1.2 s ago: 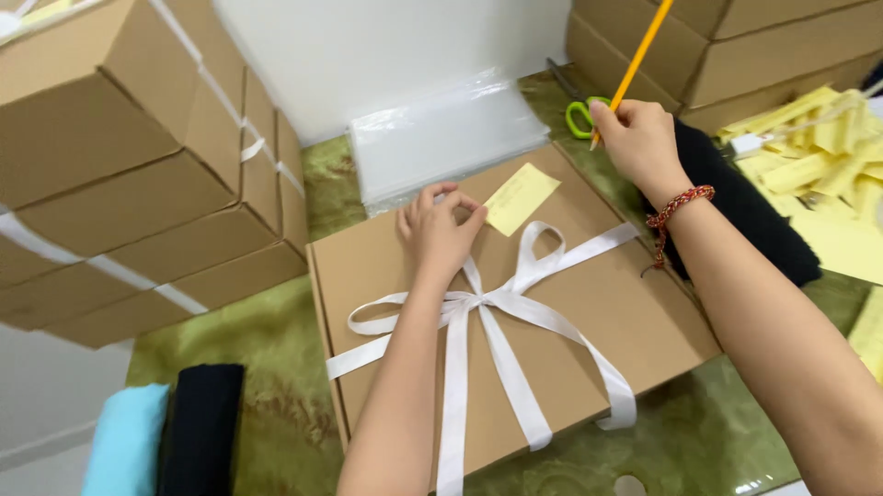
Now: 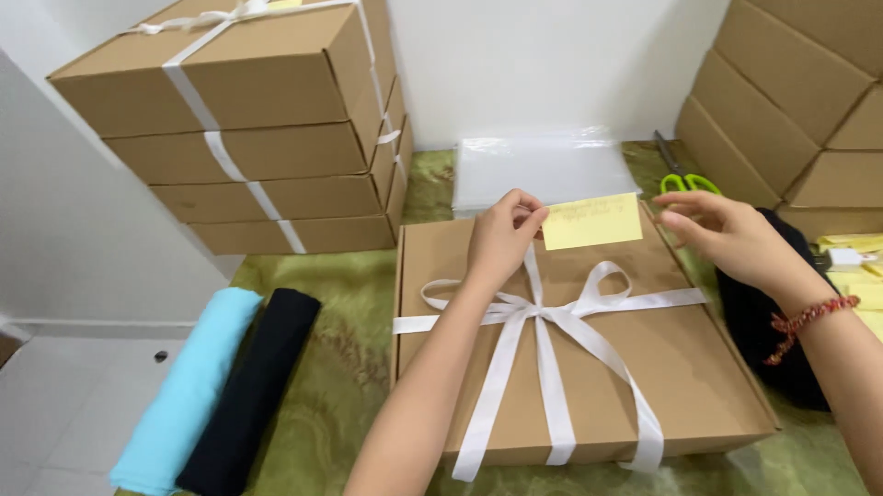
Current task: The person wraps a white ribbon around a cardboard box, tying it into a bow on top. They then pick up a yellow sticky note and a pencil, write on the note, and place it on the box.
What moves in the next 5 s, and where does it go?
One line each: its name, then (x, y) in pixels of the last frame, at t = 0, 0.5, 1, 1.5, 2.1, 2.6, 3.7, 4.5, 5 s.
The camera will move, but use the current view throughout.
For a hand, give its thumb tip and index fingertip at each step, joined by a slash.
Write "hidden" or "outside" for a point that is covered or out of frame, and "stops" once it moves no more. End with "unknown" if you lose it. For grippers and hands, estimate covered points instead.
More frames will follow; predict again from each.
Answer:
yellow sticky note: (592, 222) (562, 230) (587, 230) (584, 246) (579, 260) (558, 274) (547, 283) stops
left hand: (543, 211)/(538, 220) (522, 225)/(521, 232) (531, 244)/(525, 236) (540, 252)/(535, 237) (537, 255)/(534, 240) (518, 269)/(519, 249) (514, 288)/(523, 276) (499, 289)/(508, 279) (522, 284)/(524, 275)
right hand: (664, 221)/(653, 209) (593, 223)/(592, 219) (616, 217)/(621, 218) (611, 229)/(615, 228) (601, 243)/(603, 237) (581, 255)/(580, 252) (564, 276)/(558, 264) (579, 265)/(578, 259) (561, 270)/(555, 260)

